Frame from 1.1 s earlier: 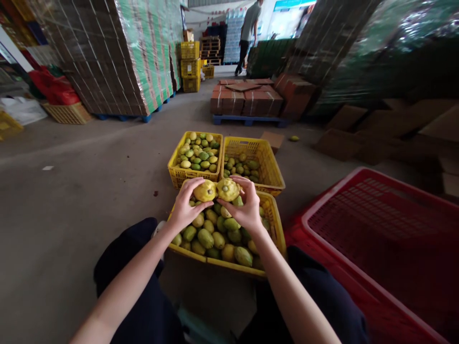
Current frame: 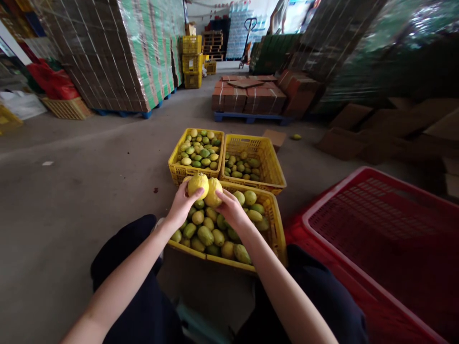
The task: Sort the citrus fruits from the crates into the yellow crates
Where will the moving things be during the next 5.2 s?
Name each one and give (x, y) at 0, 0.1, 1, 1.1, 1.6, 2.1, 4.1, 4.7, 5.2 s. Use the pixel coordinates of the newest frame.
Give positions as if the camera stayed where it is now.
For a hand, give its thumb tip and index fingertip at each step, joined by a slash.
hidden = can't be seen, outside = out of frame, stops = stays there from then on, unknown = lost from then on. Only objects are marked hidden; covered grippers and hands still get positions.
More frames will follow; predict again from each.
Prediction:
small yellow lemon: (202, 186) (202, 185) (198, 192) (197, 193) (193, 187) (198, 193) (198, 200) (207, 205) hidden
large bumpy yellow lemon: (213, 192) (215, 196) (211, 204) (214, 205) (222, 198) (222, 197) (235, 203) (276, 216) (264, 214)
right hand: (215, 190)/(213, 187) (211, 194)/(212, 186) (211, 191)/(207, 194) (213, 189)/(209, 194) (215, 193)/(217, 189) (211, 200)/(219, 186) (237, 190)/(229, 194) (278, 204)/(269, 205) (265, 201)/(258, 203)

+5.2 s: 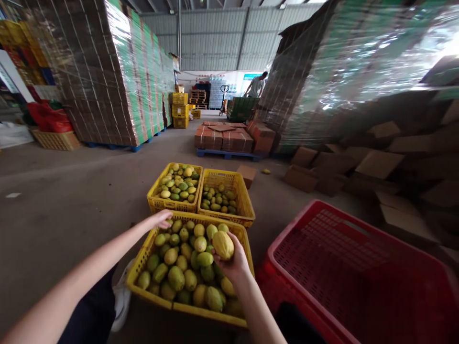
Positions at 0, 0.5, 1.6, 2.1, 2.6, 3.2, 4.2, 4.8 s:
large bumpy yellow lemon: (223, 246) (210, 260) hidden hidden hidden hidden hidden hidden
large pale yellow-green lemon: hidden hidden hidden hidden hidden (148, 223) (167, 225) (187, 226)
oval green lemon: hidden hidden hidden (199, 259) (199, 259) (199, 259) hidden (209, 229)
left hand: (178, 210)/(173, 212) (160, 250)/(161, 249) (156, 262)/(156, 256) (187, 267)/(180, 266) (190, 272)/(188, 268) (145, 208)/(156, 207) (157, 213)/(168, 214) (197, 245)/(193, 217)
right hand: (225, 232)/(218, 234) (211, 247)/(206, 252) (203, 235)/(199, 233) (199, 235)/(199, 233) (214, 240)/(214, 236) (204, 232)/(204, 230) unknown

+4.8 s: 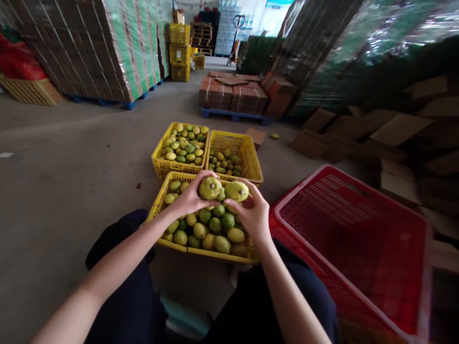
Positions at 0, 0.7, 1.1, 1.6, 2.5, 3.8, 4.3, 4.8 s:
large pale yellow-green lemon: (209, 188) (208, 190) (203, 197) (204, 184) (201, 185) (200, 198) (207, 190) (207, 187)
oval green lemon: (236, 191) (228, 193) (223, 200) (227, 189) (222, 190) hidden (187, 187) (190, 188)
left hand: (222, 207)/(215, 178) (220, 206)/(215, 182) (207, 180)/(210, 189) (214, 193)/(208, 172) (207, 191)/(203, 175) unknown
right hand: (223, 198)/(233, 181) (218, 197)/(225, 181) (230, 182)/(215, 194) (229, 182)/(226, 180) (224, 183)/(220, 181) (189, 210)/(201, 187) (202, 196)/(210, 179) (203, 191)/(212, 180)

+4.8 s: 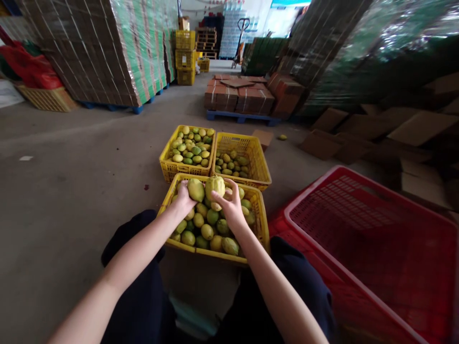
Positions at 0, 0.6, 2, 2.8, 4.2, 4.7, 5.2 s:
large pale yellow-green lemon: (215, 188) (221, 196) (230, 198) (233, 201) (229, 183) (227, 190) (241, 191)
oval green lemon: (199, 189) (201, 190) (202, 188) (205, 189) (199, 180) (186, 190) (193, 188)
right hand: (212, 192)/(220, 181) (226, 182)/(220, 185) (238, 180)/(226, 181) (239, 184)/(231, 186) (222, 186)/(230, 177) (230, 182)/(221, 182) (252, 181)/(241, 175)

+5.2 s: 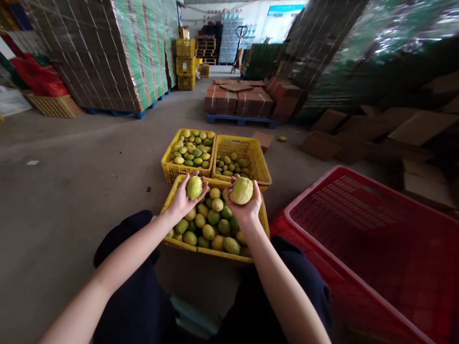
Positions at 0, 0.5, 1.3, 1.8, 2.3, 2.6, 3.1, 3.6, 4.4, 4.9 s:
large pale yellow-green lemon: (241, 190) (239, 193) (232, 194) (218, 203) (239, 161) hidden hidden hidden hidden hidden
oval green lemon: (194, 187) (200, 228) hidden hidden hidden hidden hidden hidden hidden hidden
large smooth yellow lemon: hidden hidden hidden hidden hidden hidden hidden hidden (249, 203) (268, 204)
left hand: (190, 174)/(196, 170) (202, 211)/(203, 210) (190, 186)/(190, 184) (189, 207)/(191, 211) (185, 217)/(185, 215) (184, 224)/(182, 223) (188, 229)/(186, 212) (193, 218)/(192, 208) (198, 217)/(197, 213) (201, 234)/(198, 221)
right hand: (251, 180)/(241, 175) (246, 182)/(242, 183) (240, 181)/(236, 184) (219, 193)/(218, 197) (252, 172)/(243, 174) (245, 199)/(238, 197) (249, 188)/(242, 184) (258, 187)/(251, 183) (253, 192)/(250, 192) (276, 194)/(269, 193)

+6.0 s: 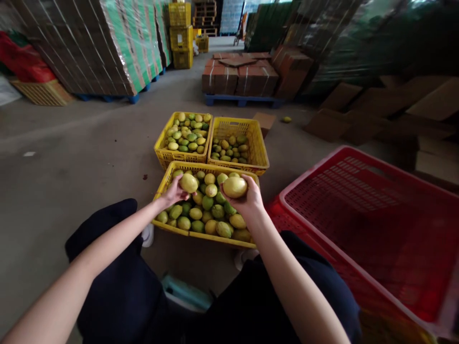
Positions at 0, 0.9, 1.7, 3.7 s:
large smooth yellow lemon: (235, 187) (212, 192) (210, 178) (209, 186)
oval pale yellow lemon: (189, 183) (193, 183) (188, 171) (194, 182)
left hand: (184, 173)/(193, 188) (192, 186)/(200, 184) (191, 170)/(194, 168) (193, 170)/(196, 172)
right hand: (239, 174)/(238, 175) (207, 175)/(207, 178) (203, 182)/(212, 172) (210, 184)/(212, 182)

